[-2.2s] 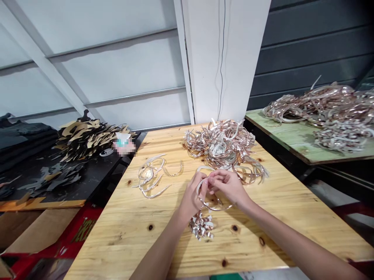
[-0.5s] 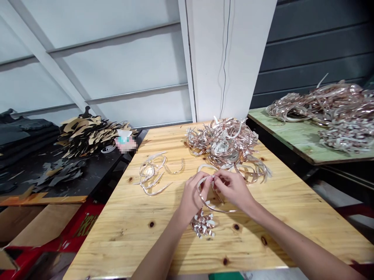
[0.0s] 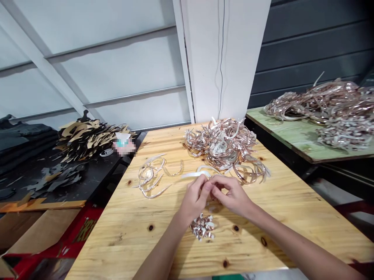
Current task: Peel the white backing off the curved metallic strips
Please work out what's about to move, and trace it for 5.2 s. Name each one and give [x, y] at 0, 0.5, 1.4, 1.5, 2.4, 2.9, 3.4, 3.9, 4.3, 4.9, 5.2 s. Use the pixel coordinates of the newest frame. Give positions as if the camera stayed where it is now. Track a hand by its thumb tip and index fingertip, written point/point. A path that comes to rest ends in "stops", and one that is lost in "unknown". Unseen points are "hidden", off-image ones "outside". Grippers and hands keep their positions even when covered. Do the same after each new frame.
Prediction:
curved metallic strip: [198, 176] [205, 184] [203, 182] [203, 181] [202, 185] [202, 185] [196, 179] [191, 189] [194, 193] [193, 190] [192, 190]
white backing strip: hidden [212, 183] [214, 184] [214, 182] [216, 181] [220, 177] [224, 168] [209, 176] [216, 185] [216, 187] [217, 184]
right hand: [208, 187]/[209, 194] [216, 184]/[219, 190] [208, 183]/[214, 194] [209, 182]/[214, 194] [218, 175]/[222, 186] [225, 167]/[230, 178] [238, 157]/[243, 167] [215, 169]/[214, 175] [208, 183]/[214, 194] [212, 183]/[215, 191] [214, 180]/[218, 187]

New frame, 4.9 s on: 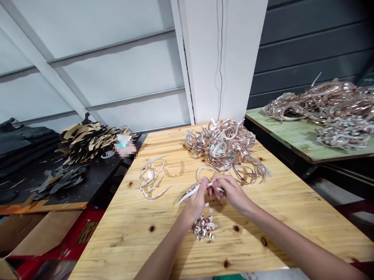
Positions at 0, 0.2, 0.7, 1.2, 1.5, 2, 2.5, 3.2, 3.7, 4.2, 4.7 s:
curved metallic strip: [193, 191] [192, 190] [191, 188] [188, 188] [184, 184] [187, 180] [190, 182] [189, 183] [189, 182] [190, 177] [184, 182]
white backing strip: [216, 187] [216, 184] [219, 175] [226, 168] [220, 167] [215, 181] [216, 180] [212, 176] [216, 171] [213, 173] [214, 179]
left hand: [205, 179]/[210, 192] [206, 179]/[211, 192] [202, 176]/[209, 186] [198, 175]/[206, 184] [190, 174]/[200, 179] [200, 177]/[205, 185] [206, 180]/[210, 192] [205, 178]/[209, 186] [203, 177]/[206, 184] [200, 174]/[207, 183] [205, 178]/[208, 182]
right hand: [212, 183]/[215, 191] [214, 180]/[218, 187] [222, 170]/[232, 180] [232, 163]/[241, 172] [232, 157]/[225, 167] [207, 180]/[211, 189] [209, 179]/[212, 189] [215, 171]/[218, 178] [222, 164]/[226, 167] [219, 166]/[220, 169] [211, 175]/[212, 173]

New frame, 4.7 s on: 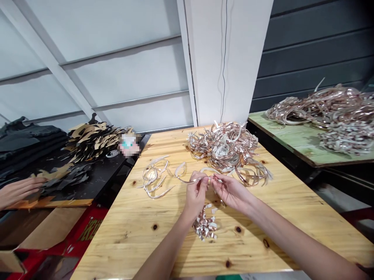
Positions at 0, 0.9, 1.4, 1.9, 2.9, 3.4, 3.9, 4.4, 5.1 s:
curved metallic strip: [188, 181] [165, 173] [173, 180] stops
curved metallic strip: [206, 170] [206, 170] [206, 170] [191, 164] [202, 160] [195, 178] [210, 180] [204, 178] [203, 194]
left hand: [208, 178]/[211, 183] [166, 161]/[171, 171] [203, 177]/[199, 184] [191, 168]/[191, 174] [194, 172]/[192, 182] [208, 177]/[210, 191] [210, 179]/[213, 197] [209, 179]/[210, 193] [209, 176]/[209, 189]
right hand: [214, 176]/[215, 174] [200, 225]/[198, 223] [199, 218]/[202, 221] [197, 218]/[201, 223] [221, 171]/[223, 180] [210, 181]/[211, 194] [209, 184]/[213, 197] [213, 183]/[212, 196] [212, 179]/[214, 193]

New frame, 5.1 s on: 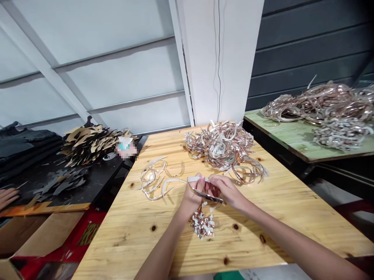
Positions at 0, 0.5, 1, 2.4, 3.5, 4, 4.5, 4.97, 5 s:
curved metallic strip: [200, 194] [204, 200] [206, 199] [192, 173] [205, 183] [203, 181] stops
white backing strip: hidden hidden hidden hidden [209, 183] [215, 180] [213, 184] [218, 180] [218, 180]
left hand: [205, 175]/[206, 188] [203, 178]/[206, 188] [206, 180]/[207, 190] [203, 175]/[197, 188] [204, 177]/[208, 188] [200, 174]/[207, 186] [209, 178]/[212, 193] stops
right hand: [209, 178]/[211, 192] [207, 178]/[209, 186] [209, 179]/[211, 183] [208, 181]/[208, 186] [214, 182]/[213, 186] [222, 179]/[221, 181] [218, 182]/[219, 185] [225, 177]/[227, 179] [225, 177]/[228, 179]

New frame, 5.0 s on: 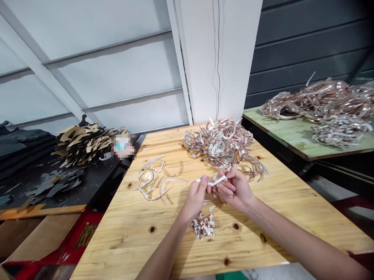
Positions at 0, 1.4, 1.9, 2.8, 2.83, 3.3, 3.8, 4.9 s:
curved metallic strip: [201, 181] [199, 179] [198, 177] [192, 179] [192, 181] [194, 190] [194, 189] [189, 188]
white backing strip: [219, 180] [210, 181] [218, 173] [211, 177] [211, 177] [215, 176] [220, 171] [221, 168]
left hand: [206, 176]/[209, 193] [206, 175]/[210, 191] [202, 173]/[205, 186] [195, 173]/[202, 184] [198, 174]/[203, 185] [205, 177]/[208, 192] [204, 177]/[208, 189] [199, 173]/[204, 182]
right hand: [225, 176]/[228, 178] [212, 176]/[215, 184] [222, 167]/[230, 174] [209, 177]/[213, 186] [209, 177]/[212, 186] [211, 178]/[214, 186] [213, 174]/[219, 184] [230, 156]/[233, 168]

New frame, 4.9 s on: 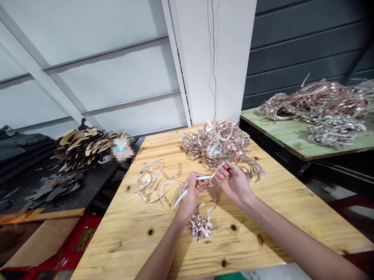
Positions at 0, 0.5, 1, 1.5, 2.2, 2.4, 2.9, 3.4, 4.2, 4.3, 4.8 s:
curved metallic strip: [186, 191] [188, 181] [190, 182] [189, 180] [184, 181] [184, 180] [176, 178] [168, 194] [174, 193] [175, 194] [188, 205]
white backing strip: [217, 170] [209, 177] [210, 179] [211, 175] [214, 167] [210, 170] [206, 179] [205, 211] hidden hidden hidden
left hand: [196, 176]/[201, 185] [185, 176]/[196, 183] [204, 180]/[209, 190] [199, 178]/[207, 187] [193, 175]/[201, 180] [196, 178]/[200, 173] [196, 175]/[195, 180] [186, 171]/[186, 173] [198, 181]/[202, 172] [199, 182]/[203, 174] [210, 195]/[215, 194]
right hand: [226, 158]/[229, 170] [204, 178]/[211, 185] [207, 180]/[211, 189] [213, 172]/[217, 179] [226, 161]/[230, 168] [219, 165]/[221, 170] [210, 175]/[214, 179] [199, 219]/[202, 221] [197, 234]/[201, 208] [200, 217]/[207, 206] [200, 201]/[194, 197]

